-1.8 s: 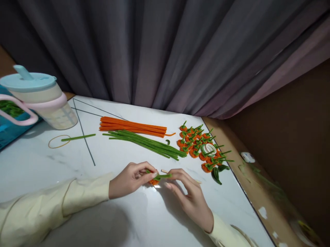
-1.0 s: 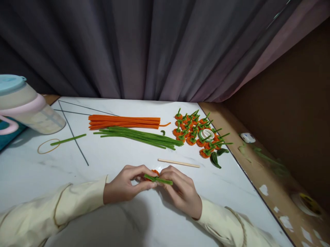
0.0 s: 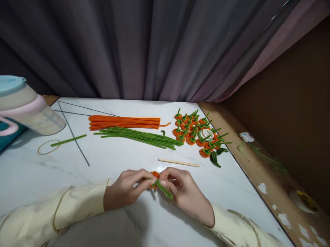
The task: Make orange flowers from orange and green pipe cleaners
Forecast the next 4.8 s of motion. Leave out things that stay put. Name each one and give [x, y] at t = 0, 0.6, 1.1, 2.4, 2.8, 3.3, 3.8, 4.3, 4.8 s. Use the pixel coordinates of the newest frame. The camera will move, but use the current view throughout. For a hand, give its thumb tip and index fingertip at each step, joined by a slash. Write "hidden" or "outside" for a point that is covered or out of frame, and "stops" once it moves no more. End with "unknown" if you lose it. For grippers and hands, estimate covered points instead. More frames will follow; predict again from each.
orange pipe cleaner flower with green stem: [156, 180] [155, 191] [154, 175] [156, 163] [156, 161] [154, 163] [152, 164] [152, 164] [152, 161]
left hand: [153, 179]/[156, 183] [157, 182]/[154, 189] [149, 177]/[155, 177] [152, 172]/[153, 174] [150, 166]/[152, 162] [151, 165]/[150, 172] [153, 168]/[149, 178] [152, 166]/[150, 173] [153, 164]/[150, 168]
right hand: [159, 179]/[162, 187] [165, 194]/[157, 195] [161, 170]/[163, 183] [161, 163]/[160, 173] [161, 162]/[160, 171] [158, 163]/[157, 172] [156, 162]/[157, 171] stops

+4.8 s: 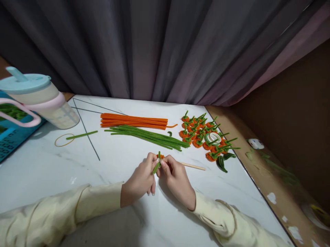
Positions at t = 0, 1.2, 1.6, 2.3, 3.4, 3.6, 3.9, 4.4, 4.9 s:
orange pipe cleaner flower with green stem: [159, 161] [160, 162] [161, 163] [166, 164] [168, 176] stops
left hand: [160, 164]/[157, 167] [158, 170]/[153, 168] [157, 169]/[156, 171] [160, 157]/[156, 167] [170, 177]/[174, 173] [169, 179]/[173, 176] [170, 179]/[169, 177] [175, 175]/[167, 174] [173, 177]/[169, 175]
right hand: [162, 160]/[162, 171] [167, 159]/[166, 168] [168, 165]/[166, 173] [176, 167]/[175, 171] [170, 184]/[176, 184] [172, 184]/[173, 177] [178, 186]/[170, 181] [177, 188]/[171, 185] [178, 183]/[170, 180]

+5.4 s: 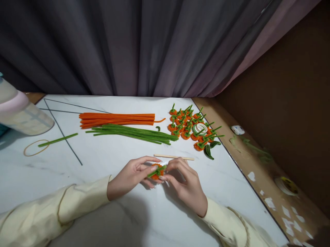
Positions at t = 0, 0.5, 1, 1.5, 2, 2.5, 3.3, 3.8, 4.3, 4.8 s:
orange pipe cleaner flower with green stem: [157, 172] [158, 172] [159, 173] [157, 172] [157, 172] [158, 175] [157, 186] [157, 181] [155, 184] [152, 184]
left hand: [161, 167]/[161, 163] [159, 170]/[162, 166] [155, 176]/[160, 172] [154, 173]/[158, 169] [154, 175]/[161, 170] [153, 180]/[161, 176] [161, 184]/[158, 182] [161, 181]/[158, 177] [155, 170]/[155, 177] [160, 187]/[157, 184]
right hand: [163, 173]/[167, 174] [162, 174]/[168, 179] [158, 182]/[165, 193] [161, 185]/[159, 190] [165, 183]/[159, 179] [157, 177]/[162, 186] [162, 176]/[160, 181] [164, 174]/[166, 180] [166, 180]/[164, 188] [169, 195]/[161, 192]

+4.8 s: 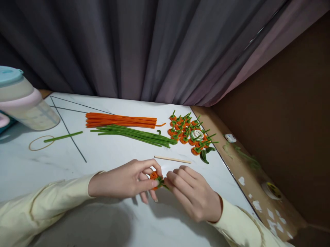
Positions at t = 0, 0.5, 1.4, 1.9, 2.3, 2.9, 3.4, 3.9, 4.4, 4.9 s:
orange pipe cleaner flower with green stem: [156, 180] [157, 175] [157, 173] [158, 173] [157, 173] [158, 172] [162, 163] [159, 166] [160, 181] [160, 179]
left hand: [163, 183]/[160, 181] [160, 178]/[158, 179] [160, 176]/[154, 178] [153, 171]/[148, 180] [153, 171]/[148, 178] [154, 170]/[149, 178] [157, 166]/[161, 166] [158, 163]/[155, 171] [158, 181]/[154, 189] [155, 184]/[151, 191]
right hand: [172, 189]/[164, 188] [167, 174]/[166, 181] [164, 171]/[164, 179] [171, 177]/[161, 181] [167, 176]/[159, 179] [170, 169]/[163, 175] [170, 163]/[168, 170] [171, 163]/[164, 168] [164, 167]/[167, 174] [163, 186]/[164, 185]

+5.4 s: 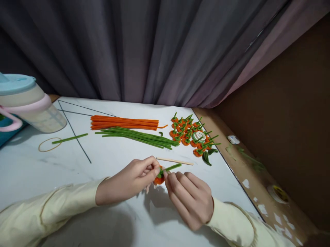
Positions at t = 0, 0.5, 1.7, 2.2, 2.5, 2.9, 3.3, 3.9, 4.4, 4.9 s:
orange pipe cleaner flower with green stem: [160, 176] [161, 170] [160, 170] [158, 165] [149, 148] [147, 139] [147, 142] [152, 149] [154, 151] [156, 163]
left hand: [160, 169]/[155, 177] [157, 175]/[159, 182] [157, 176]/[158, 182] [155, 169]/[155, 178] [147, 150]/[148, 158] [147, 153]/[147, 156] [146, 155]/[150, 153] [144, 158]/[151, 162] [146, 160]/[147, 164] [151, 163]/[146, 175]
right hand: [170, 192]/[162, 188] [169, 175]/[169, 183] [164, 176]/[166, 192] [166, 172]/[165, 179] [158, 152]/[155, 157] [157, 140]/[149, 161] [151, 147]/[151, 162] [155, 160]/[154, 176] [155, 163]/[154, 180] [163, 176]/[167, 182]

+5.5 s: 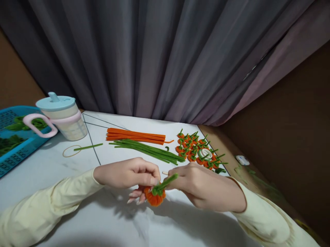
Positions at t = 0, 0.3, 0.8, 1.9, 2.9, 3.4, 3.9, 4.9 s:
orange pipe cleaner flower with green stem: [155, 193] [156, 198] [169, 185] [165, 198] [165, 199] [164, 201] [163, 193] [162, 194]
left hand: [163, 183]/[152, 190] [164, 185]/[154, 191] [165, 193]/[173, 181] [163, 199]/[171, 203] [167, 206]/[177, 198] [167, 209]/[177, 202] [163, 199]/[167, 190] [162, 192]/[165, 192]
right hand: [182, 187]/[160, 193] [180, 203]/[173, 208] [175, 191]/[180, 212] [174, 199]/[177, 214] [185, 219]/[171, 208] [181, 220]/[168, 213] [175, 198]/[168, 196] [178, 207]/[167, 199]

